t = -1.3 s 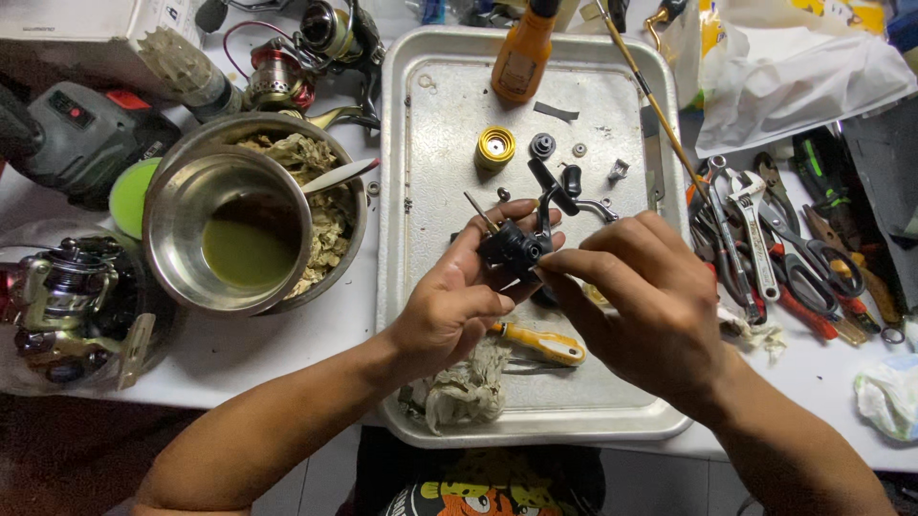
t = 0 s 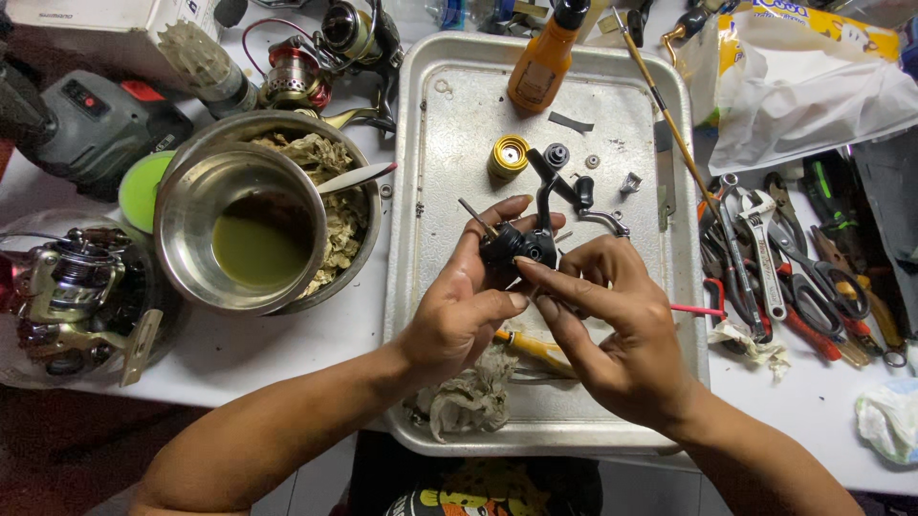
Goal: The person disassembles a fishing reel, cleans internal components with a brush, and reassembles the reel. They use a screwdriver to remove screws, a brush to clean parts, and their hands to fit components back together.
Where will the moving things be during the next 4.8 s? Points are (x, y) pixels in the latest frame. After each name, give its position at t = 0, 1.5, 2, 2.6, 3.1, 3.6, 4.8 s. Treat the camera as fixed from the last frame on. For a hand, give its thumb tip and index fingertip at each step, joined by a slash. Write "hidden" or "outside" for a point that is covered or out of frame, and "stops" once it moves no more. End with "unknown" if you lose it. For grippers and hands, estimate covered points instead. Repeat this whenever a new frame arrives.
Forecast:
black fishing reel body: (522, 248) (507, 237) (509, 241) (508, 243) (506, 237) (514, 238) (502, 234)
left hand: (522, 302)/(524, 206) (461, 257)/(498, 196) (497, 314)/(505, 196) (494, 319)/(504, 197) (503, 267)/(499, 189) (504, 258)/(505, 190) (511, 253)/(511, 190)
right hand: (544, 303)/(523, 261) (476, 305)/(480, 302) (526, 265)/(521, 259) (528, 273)/(515, 263) (537, 317)/(513, 252) (557, 315)/(518, 256) (531, 358)/(547, 349)

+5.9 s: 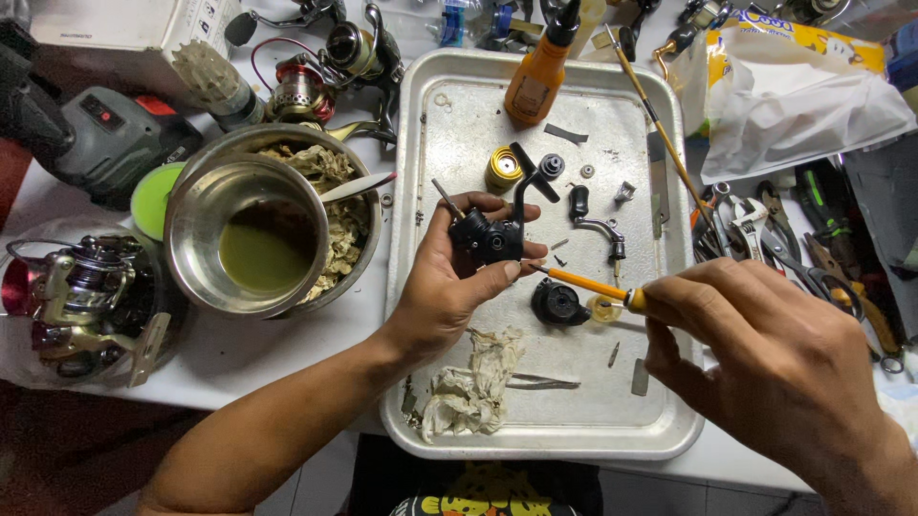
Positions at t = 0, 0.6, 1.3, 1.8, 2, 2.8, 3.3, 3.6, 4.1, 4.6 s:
black fishing reel body: (491, 238) (494, 245) (497, 249) (494, 250) (494, 248) (493, 248) (493, 248) (498, 249) (503, 252) (508, 256)
yellow-handled screwdriver: (634, 300) (631, 301) (617, 299) (599, 295) (592, 293) (585, 292) (648, 267) (621, 268) (617, 271) (616, 277)
left hand: (520, 268)/(497, 212) (521, 272)/(503, 216) (514, 275)/(507, 226) (510, 256)/(508, 226) (509, 255)/(508, 227) (508, 254)/(506, 227) (502, 248)/(507, 222) (508, 254)/(514, 227) (517, 265)/(518, 233) (527, 280)/(526, 232)
right hand: (652, 314)/(651, 298) (644, 315)/(643, 301) (655, 309)/(655, 321) (600, 314)/(653, 317) (660, 305)/(625, 303) (641, 308)/(628, 315) (646, 278)/(657, 279) (634, 280)/(641, 273) (631, 282)/(641, 271) (616, 292)/(668, 297)

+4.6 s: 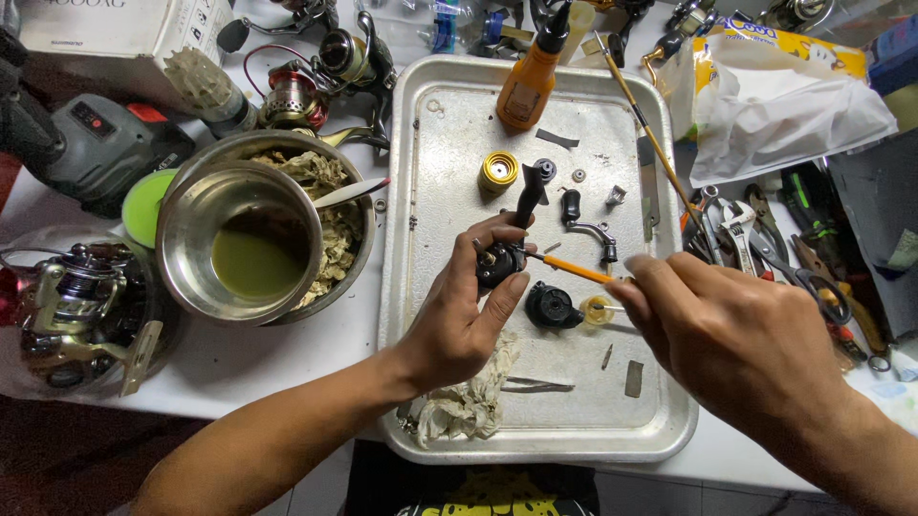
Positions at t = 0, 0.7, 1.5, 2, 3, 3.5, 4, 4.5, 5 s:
black fishing reel body: (502, 259) (496, 255) (494, 247) (503, 253) (501, 250) (501, 250) (506, 251) (494, 242) (504, 251)
yellow-handled screwdriver: (608, 280) (604, 272) (597, 261) (606, 274) (596, 275) (601, 267) (593, 276) (628, 276) (611, 287)
left hand: (520, 283)/(519, 236) (517, 275)/(514, 223) (515, 265)/(512, 211) (523, 271)/(524, 215) (522, 260)/(519, 209) (523, 264)/(523, 210) (528, 266)/(527, 214) (512, 243)/(514, 188) (528, 275)/(520, 195)
right hand: (609, 294)/(659, 299) (612, 274)/(622, 280) (611, 263)/(602, 262) (586, 296)/(600, 242) (593, 289)/(597, 269) (598, 278)/(595, 257) (590, 278)/(588, 264) (613, 287)/(616, 257) (602, 303)/(609, 279)

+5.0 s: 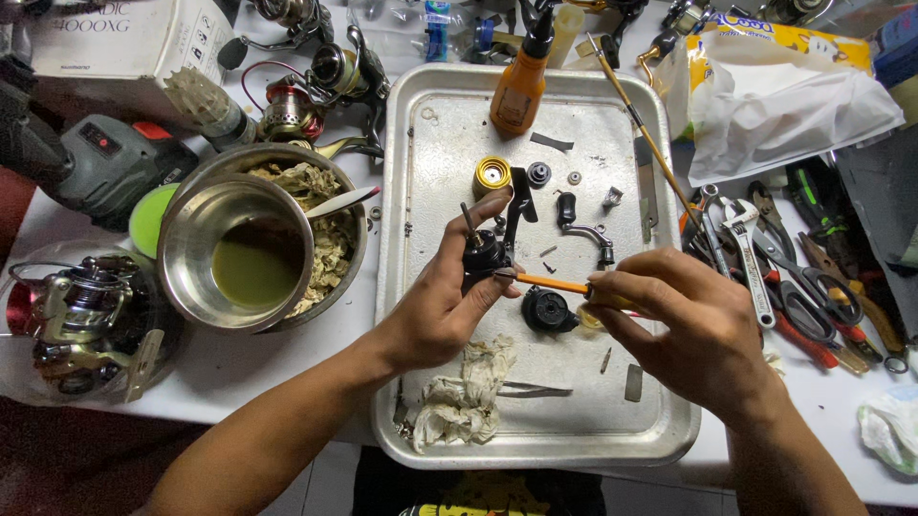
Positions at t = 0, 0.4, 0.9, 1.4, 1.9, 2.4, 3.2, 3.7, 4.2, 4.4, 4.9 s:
black fishing reel body: (486, 257) (488, 257) (483, 260) (478, 257) (477, 257) (476, 253) (476, 255) (470, 247) (463, 241) (459, 240) (447, 228)
yellow-handled screwdriver: (594, 291) (597, 294) (591, 304) (581, 297) (578, 299) (586, 303) (586, 308) (599, 292) (602, 276) (595, 271) (576, 248)
left hand: (510, 280)/(501, 201) (511, 284)/(508, 205) (501, 280)/(500, 233) (490, 280)/(487, 228) (488, 280)/(492, 234) (490, 302)/(488, 222) (510, 294)/(490, 214) (501, 292)/(486, 225) (482, 285)/(476, 219) (477, 287)/(470, 216) (464, 267)/(457, 203)
right hand: (586, 307)/(591, 282) (596, 304)/(594, 285) (591, 321)/(606, 304) (580, 313)/(583, 296) (578, 309)/(564, 274) (561, 331)/(587, 289) (569, 340)/(587, 281) (619, 331)/(635, 261) (657, 307)/(658, 261) (669, 292)/(661, 287) (640, 269)/(663, 223)

